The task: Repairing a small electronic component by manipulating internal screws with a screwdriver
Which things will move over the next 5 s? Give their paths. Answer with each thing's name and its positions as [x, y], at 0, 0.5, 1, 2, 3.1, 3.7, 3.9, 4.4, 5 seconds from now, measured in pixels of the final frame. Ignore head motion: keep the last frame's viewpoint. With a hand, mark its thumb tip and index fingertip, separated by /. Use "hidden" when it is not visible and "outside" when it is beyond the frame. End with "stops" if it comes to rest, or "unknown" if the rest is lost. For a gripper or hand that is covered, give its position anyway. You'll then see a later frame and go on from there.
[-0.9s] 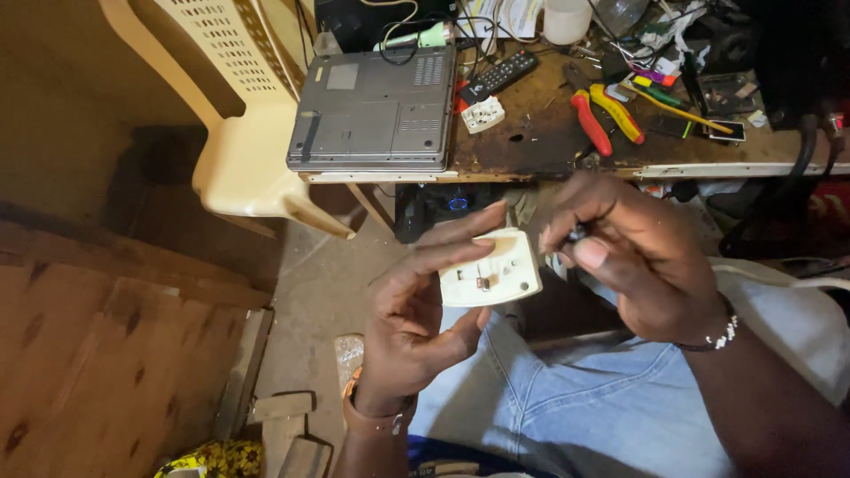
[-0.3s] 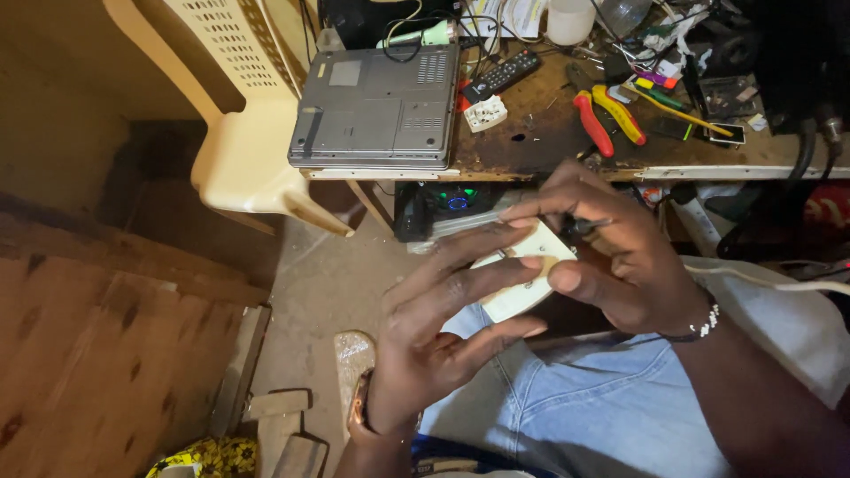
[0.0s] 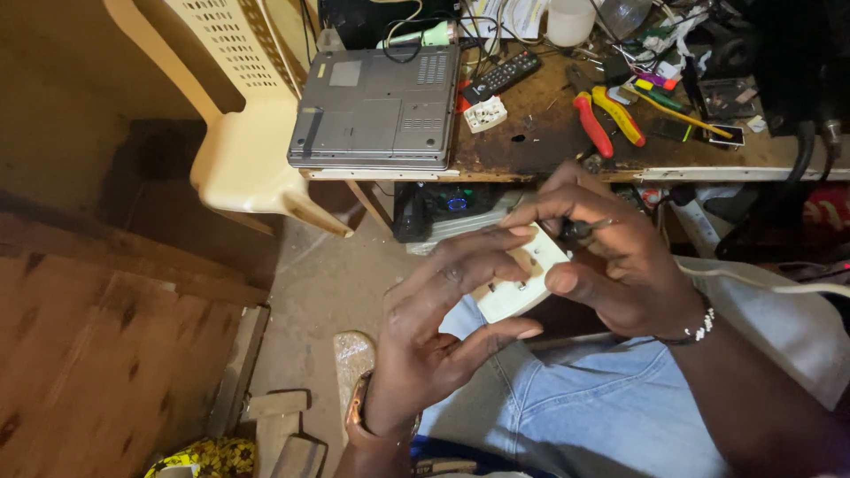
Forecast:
white electrical socket adapter: [522, 274] [514, 272] [441, 261] [466, 285] [473, 269] [471, 269] [474, 271] [470, 260] [468, 256]
small black-handled screwdriver: [575, 231] [570, 231] [542, 249] [518, 281] hidden hidden hidden hidden hidden
left hand: [539, 329]/[527, 271] [533, 328]/[511, 267] [396, 240]/[433, 248] [429, 259]/[469, 269] [466, 286]/[475, 246] [465, 281]/[477, 253] [464, 286]/[479, 251] [462, 276]/[469, 248] [461, 269]/[468, 232]
right hand: [557, 278]/[510, 221] [558, 269]/[507, 231] [530, 263]/[514, 254] [497, 284]/[503, 272] [505, 271]/[498, 271] [502, 274]/[496, 269] [506, 277]/[496, 267] [495, 267]/[492, 266] [491, 267]/[483, 249]

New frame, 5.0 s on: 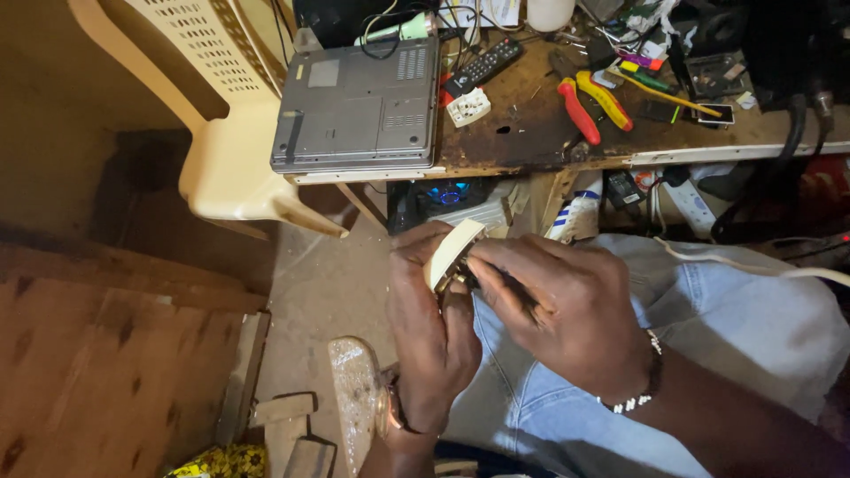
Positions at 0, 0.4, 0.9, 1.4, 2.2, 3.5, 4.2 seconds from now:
white electrical socket adapter: [454, 258] [468, 249] [475, 246] [470, 247] [455, 240] [467, 196] [477, 182]
small black-handled screwdriver: hidden [531, 253] [527, 258] [540, 253] hidden hidden [506, 191]
left hand: [448, 272]/[454, 232] [471, 277]/[462, 224] [474, 278]/[472, 219] [467, 281]/[465, 218] [480, 260]/[457, 206] [477, 213]/[462, 183] [483, 188]/[475, 170]
right hand: [479, 267]/[469, 249] [489, 253]/[487, 244] [497, 255]/[497, 246] [496, 254]/[500, 248] [479, 249]/[481, 249] [487, 196]/[477, 195] [489, 181]/[484, 180]

